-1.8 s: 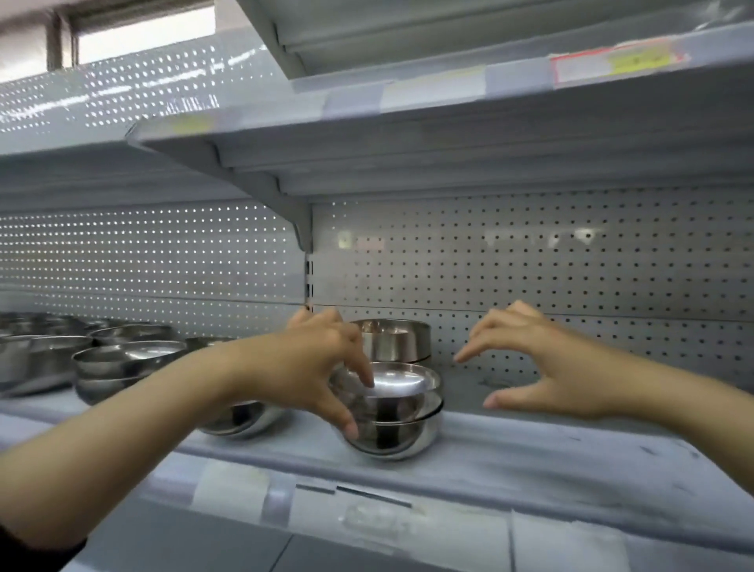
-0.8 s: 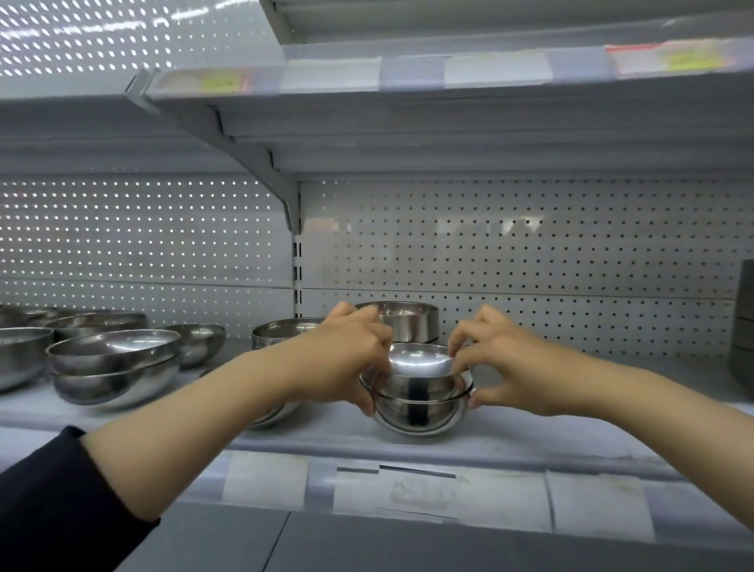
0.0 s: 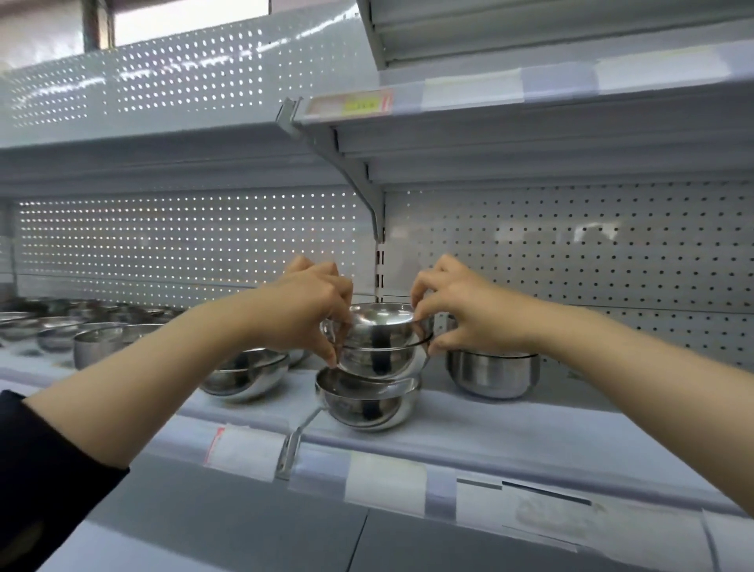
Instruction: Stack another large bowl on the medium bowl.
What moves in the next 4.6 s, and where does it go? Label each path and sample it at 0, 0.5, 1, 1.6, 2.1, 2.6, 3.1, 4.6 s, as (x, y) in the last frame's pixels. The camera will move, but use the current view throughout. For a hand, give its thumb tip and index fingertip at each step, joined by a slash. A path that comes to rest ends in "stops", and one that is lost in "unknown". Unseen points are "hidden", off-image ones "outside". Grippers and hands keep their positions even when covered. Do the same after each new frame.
pair of nested round steel bowls: (379, 342) (373, 365) (374, 362) (374, 362) (374, 362) (374, 362) (374, 362) (343, 356)
round steel bowl: (366, 401) (366, 401) (366, 401) (366, 401) (366, 401) (366, 401) (366, 401) (328, 397)
pair of straight-sided steel bowls: (492, 366) (492, 366) (492, 366) (492, 366) (518, 355) outside outside (636, 361)
left hand: (343, 366)/(349, 337) (336, 391)/(343, 363) (359, 377)/(381, 346) (494, 361)/(502, 320) (501, 371)/(504, 333) (727, 395)/(726, 355) outside (296, 394)/(303, 356)
right hand: (418, 349)/(409, 327) (407, 376)/(403, 357) (441, 348)/(421, 316) (544, 358)/(516, 314) (547, 367)/(529, 326) outside outside (358, 398)/(359, 345)

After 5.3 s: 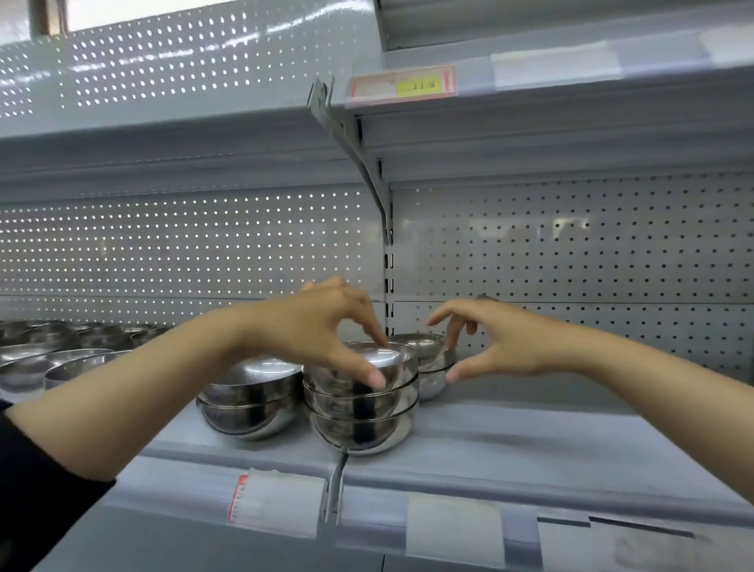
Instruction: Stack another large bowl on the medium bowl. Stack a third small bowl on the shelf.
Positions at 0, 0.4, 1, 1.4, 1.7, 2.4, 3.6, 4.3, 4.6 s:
pair of nested round steel bowls: (360, 383) (360, 383) (360, 383) (360, 383) (360, 383) (360, 383) (387, 379) (384, 383) (410, 379)
round steel bowl: (360, 432) (360, 432) (360, 432) (360, 432) (360, 432) hidden (361, 432) (373, 432) (400, 428)
left hand: (386, 387)/(396, 351) (382, 404)/(396, 354) (305, 410)/(332, 359) (302, 422)/(299, 379) (285, 426)/(293, 376) (155, 429)/(194, 367) (327, 428)/(322, 384) (338, 427)/(340, 385) (367, 425)/(355, 381)
right hand: (436, 378)/(419, 324) (410, 393)/(384, 335) (351, 416)/(337, 360) (374, 408)/(358, 351) (371, 415)/(350, 356) (176, 427)/(188, 369) (398, 437)/(399, 376) (409, 442)/(408, 378) (439, 441)/(436, 375)

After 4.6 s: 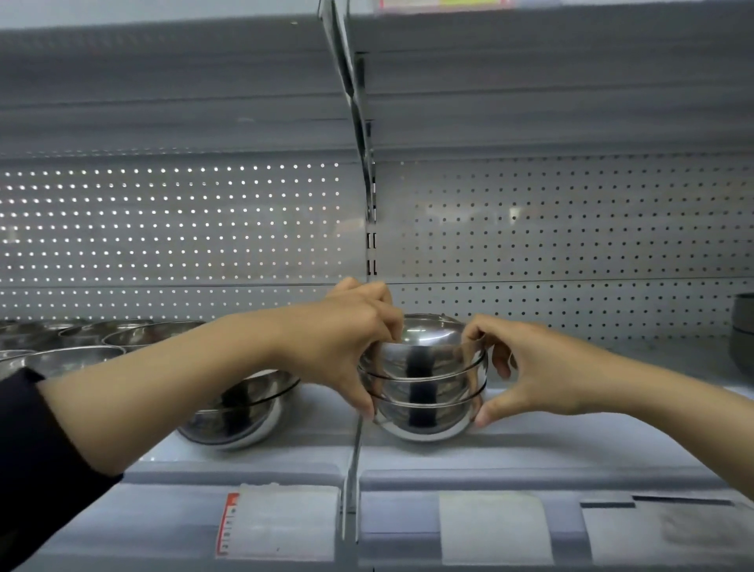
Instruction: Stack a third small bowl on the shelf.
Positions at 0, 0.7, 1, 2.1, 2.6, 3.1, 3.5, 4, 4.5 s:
pair of nested round steel bowls: (424, 363) (637, 359) (632, 353) (610, 354) (601, 351) stops
round steel bowl: (424, 420) (646, 411) (633, 408) (620, 407) (601, 406) stops
pair of nested small steel bowls: (236, 413) (236, 413) (236, 413) (236, 413) (236, 413) (227, 384) (374, 278) (411, 311) (413, 306)
left hand: (382, 420)/(364, 370) (582, 398)/(569, 354) (547, 370)/(571, 324) (346, 427)/(368, 382) (158, 454)/(214, 356) (187, 452)/(214, 344) (362, 318)/(357, 242) (392, 344)/(391, 274) (332, 352)/(337, 282)
right hand: (469, 430)/(457, 357) (695, 431)/(671, 361) (742, 405)/(655, 301) (626, 388)/(669, 367) (304, 393)/(312, 314) (238, 393)/(265, 356) (386, 270)/(391, 259) (429, 319)/(430, 302) (394, 288)/(406, 254)

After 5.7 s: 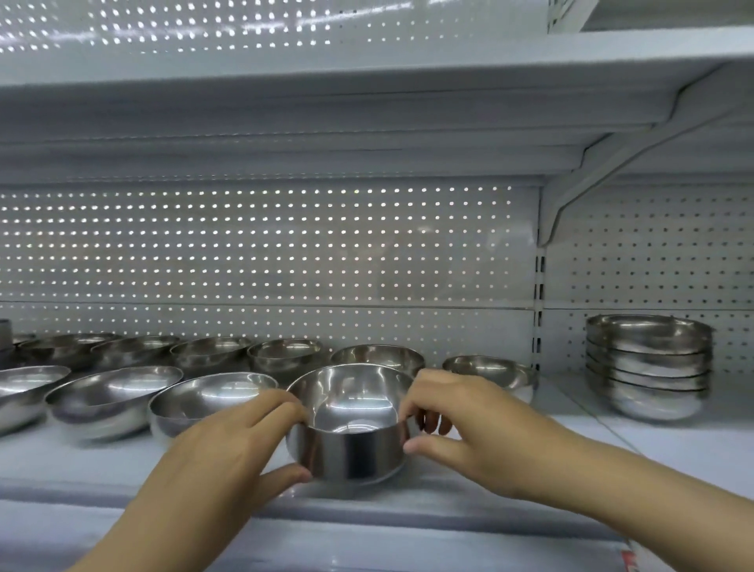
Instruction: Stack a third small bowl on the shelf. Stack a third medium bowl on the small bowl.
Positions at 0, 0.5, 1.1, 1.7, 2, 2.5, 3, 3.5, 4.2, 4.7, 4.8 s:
straight-sided steel bowl: (351, 425) outside outside outside outside outside hidden hidden hidden hidden hidden
small round steel bowl: (489, 377) (489, 377) (489, 377) (489, 377) (489, 377) (489, 377) (489, 377) (489, 377) (485, 387) (477, 413) (457, 415)
left hand: (308, 513)/(310, 436) outside/(748, 438) outside outside outside outside outside (434, 494)/(432, 447) (468, 380)/(477, 375) (458, 413)/(465, 410) (437, 418)/(444, 415)
right hand: (394, 445)/(398, 430) outside unknown

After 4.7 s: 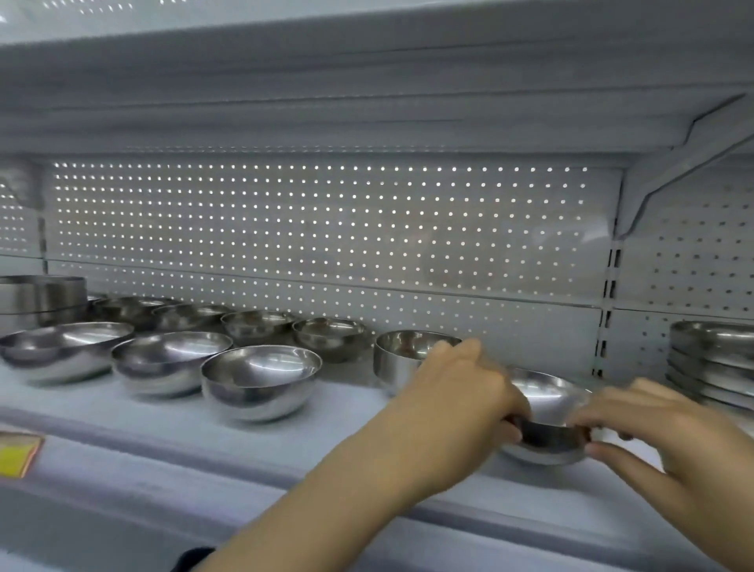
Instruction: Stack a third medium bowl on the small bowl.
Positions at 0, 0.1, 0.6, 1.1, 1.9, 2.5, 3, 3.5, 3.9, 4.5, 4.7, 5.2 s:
small round steel bowl: (542, 416) (517, 415) (479, 412) (475, 409) (267, 320) (267, 348) (265, 350) (269, 352) (276, 353) (271, 353) (265, 336) (149, 301)
round steel bowl: (260, 382) (260, 382) (260, 382) (260, 382) (260, 382) (260, 382) (260, 382) (254, 396) (261, 398) (254, 395) (248, 379) (138, 340)
left hand: (526, 414)/(532, 411) (500, 416)/(508, 414) (469, 426)/(469, 418) (474, 419)/(477, 411) (257, 346)/(259, 342) (249, 361)/(264, 352) (244, 405)/(254, 382) (231, 406)/(250, 356) (228, 407)/(254, 368) (235, 414)/(258, 313) (234, 400)/(243, 284) (123, 363)/(106, 259)
right hand: (562, 437)/(554, 429) (548, 459)/(532, 452) (489, 440)/(477, 442) (470, 423)/(478, 436) (262, 340)/(271, 343) (248, 370)/(239, 365) (249, 384)/(250, 377) (244, 406)/(252, 385) (247, 411)/(267, 377) (222, 408)/(262, 333) (223, 383)/(255, 317) (114, 323)/(160, 287)

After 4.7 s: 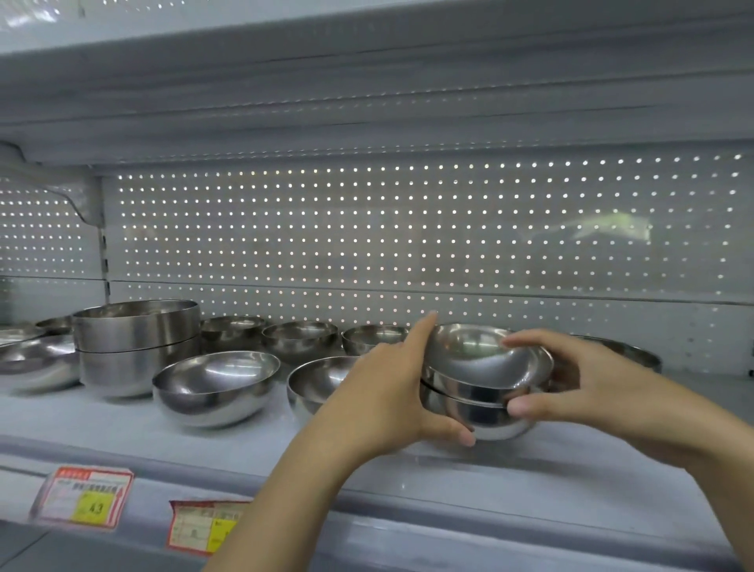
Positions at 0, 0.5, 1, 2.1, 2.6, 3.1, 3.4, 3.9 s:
small round steel bowl: (485, 363) (355, 330) (366, 351) stops
round steel bowl: (485, 416) (345, 377) (352, 386) stops
round steel bowl: (318, 387) (318, 387) (318, 387) (318, 387) (318, 387) (345, 416) (351, 417) (355, 417)
left hand: (479, 443)/(441, 303) (338, 406)/(285, 283) (341, 413)/(285, 313) (331, 395)/(274, 322) (322, 395)/(266, 316) (332, 401)/(325, 365) stops
right hand: (519, 431)/(490, 343) (357, 363)/(352, 312) (358, 390)/(364, 336) (349, 376)/(366, 327) (351, 379)/(369, 326) (353, 382)/(362, 331) (358, 377)/(359, 343) (359, 382)/(361, 349)

